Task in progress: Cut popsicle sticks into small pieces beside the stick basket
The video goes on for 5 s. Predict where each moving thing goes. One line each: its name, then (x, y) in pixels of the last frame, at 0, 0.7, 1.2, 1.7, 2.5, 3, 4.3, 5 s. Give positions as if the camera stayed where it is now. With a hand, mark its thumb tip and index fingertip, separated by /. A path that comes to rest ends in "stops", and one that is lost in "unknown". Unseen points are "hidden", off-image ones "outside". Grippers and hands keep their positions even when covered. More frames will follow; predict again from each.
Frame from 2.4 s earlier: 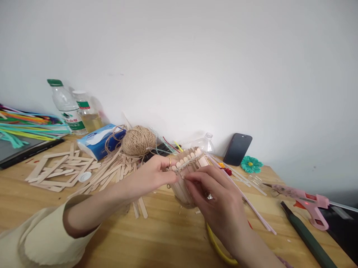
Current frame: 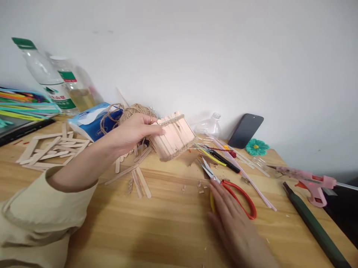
popsicle stick basket: (173, 137) (178, 147) (179, 150) (179, 148) (183, 148) stops
red and yellow scissors: (223, 189) (234, 175) stops
small popsicle stick piece: hidden hidden hidden (211, 161) (192, 173) (192, 181) (200, 178) (202, 174)
left hand: (166, 132)/(166, 135) (173, 145)/(175, 146) (174, 149)/(175, 151) (173, 161)/(172, 164) (175, 152)/(183, 148) unknown
right hand: (207, 212)/(205, 186) (223, 181)/(216, 174) (196, 165)/(192, 168) (213, 160)/(211, 160) (193, 173)/(195, 173) (194, 180)/(195, 179) (204, 178)/(212, 178) (203, 175)/(200, 177)

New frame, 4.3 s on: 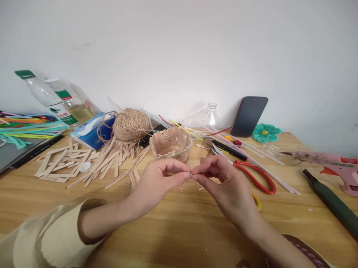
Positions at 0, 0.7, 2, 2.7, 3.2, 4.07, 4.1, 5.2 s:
left hand: (189, 174)/(190, 174) (190, 172)/(191, 168) (188, 174)/(190, 172) (187, 173)/(187, 171) (186, 173)/(189, 170) (173, 191)/(177, 196) (173, 191)/(177, 196) (171, 182)/(180, 183)
right hand: (194, 174)/(202, 173) (193, 172)/(190, 174) (190, 172)/(190, 176) (190, 173)/(190, 175) (190, 173)/(189, 175) (193, 188)/(191, 195) (194, 189)/(191, 196) (223, 176)/(221, 182)

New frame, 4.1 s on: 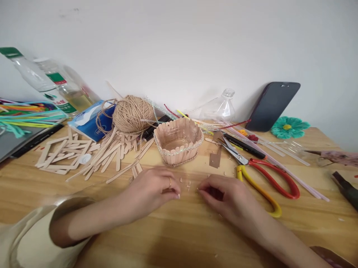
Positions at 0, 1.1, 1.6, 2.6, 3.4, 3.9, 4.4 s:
red and yellow scissors: (254, 170) (254, 170) (254, 170) (253, 171) outside hidden hidden
left hand: (179, 191)/(184, 196) (177, 180)/(187, 181) (198, 182)/(205, 184) (198, 182)/(201, 190) (193, 191)/(197, 198) (209, 249)/(212, 267) (174, 201)/(174, 207)
right hand: (203, 190)/(200, 197) (238, 178)/(236, 184) (240, 175)/(234, 179) (263, 193)/(262, 175) (353, 194)/(344, 210) outside unknown

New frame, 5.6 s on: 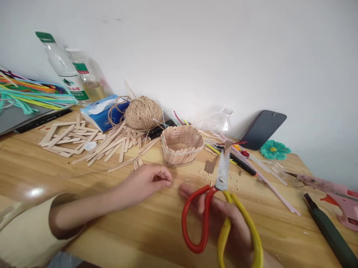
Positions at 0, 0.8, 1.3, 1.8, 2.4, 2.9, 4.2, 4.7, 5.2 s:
red and yellow scissors: (221, 197) (239, 179) (270, 187) (240, 188) (235, 189) (238, 189) (232, 190) stops
small popsicle stick piece: hidden hidden (200, 182) (217, 163) (214, 163) (212, 171) (211, 163) stops
left hand: (169, 184)/(171, 187) (164, 178)/(163, 178) (203, 184)/(199, 180) (220, 159)/(213, 161) (217, 162)/(210, 161) (211, 170)/(211, 168) (213, 163)/(209, 162) stops
right hand: (214, 195)/(203, 208) (230, 177)/(221, 185) (237, 189)/(230, 183) (223, 200)/(218, 201) (229, 200)/(215, 204) (229, 198)/(218, 205) (226, 198)/(218, 207) (226, 201)/(216, 207) (226, 202)/(216, 208)

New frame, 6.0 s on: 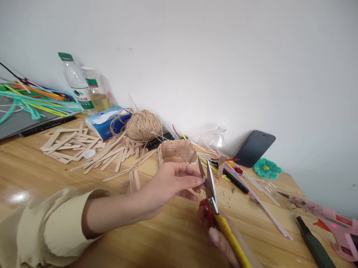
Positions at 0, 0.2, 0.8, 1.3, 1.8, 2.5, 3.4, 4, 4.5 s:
left hand: (208, 182)/(203, 182) (207, 180)/(204, 182) (207, 183)/(203, 181) (205, 181)/(200, 177) (207, 183)/(195, 181) (208, 181)/(195, 177) (205, 178)/(200, 177) (203, 180)/(201, 180) (206, 181)/(201, 183)
right hand: (200, 226)/(193, 219) (199, 226)/(194, 219) (196, 216)/(201, 219) (205, 220)/(202, 221) (208, 222)/(203, 224) (194, 228)/(193, 223) (200, 224)/(202, 229) (199, 223)/(201, 226) (198, 227)/(196, 224)

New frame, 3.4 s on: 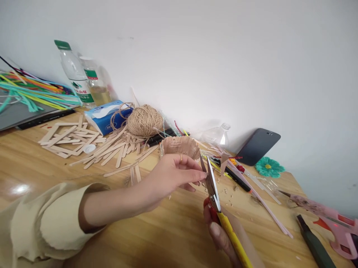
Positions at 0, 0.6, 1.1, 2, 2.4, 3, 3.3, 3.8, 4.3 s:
small popsicle stick piece: (207, 175) (207, 177) (208, 178) (207, 179) (208, 180) (208, 180) (208, 181) (206, 182) (209, 185)
left hand: (211, 176)/(205, 175) (209, 178)/(206, 178) (211, 179)/(206, 181) (210, 179)/(205, 183) (211, 181)/(205, 183) (210, 180)/(205, 183) (209, 181)/(205, 184) (206, 186)/(201, 185) (212, 186)/(207, 189)
right hand: (204, 223)/(205, 227) (203, 221)/(204, 224) (202, 225)/(199, 222) (195, 218)/(192, 209) (196, 222)/(192, 209) (194, 222)/(191, 212) (203, 226)/(202, 226) (206, 227)/(209, 231) (211, 228)/(202, 221)

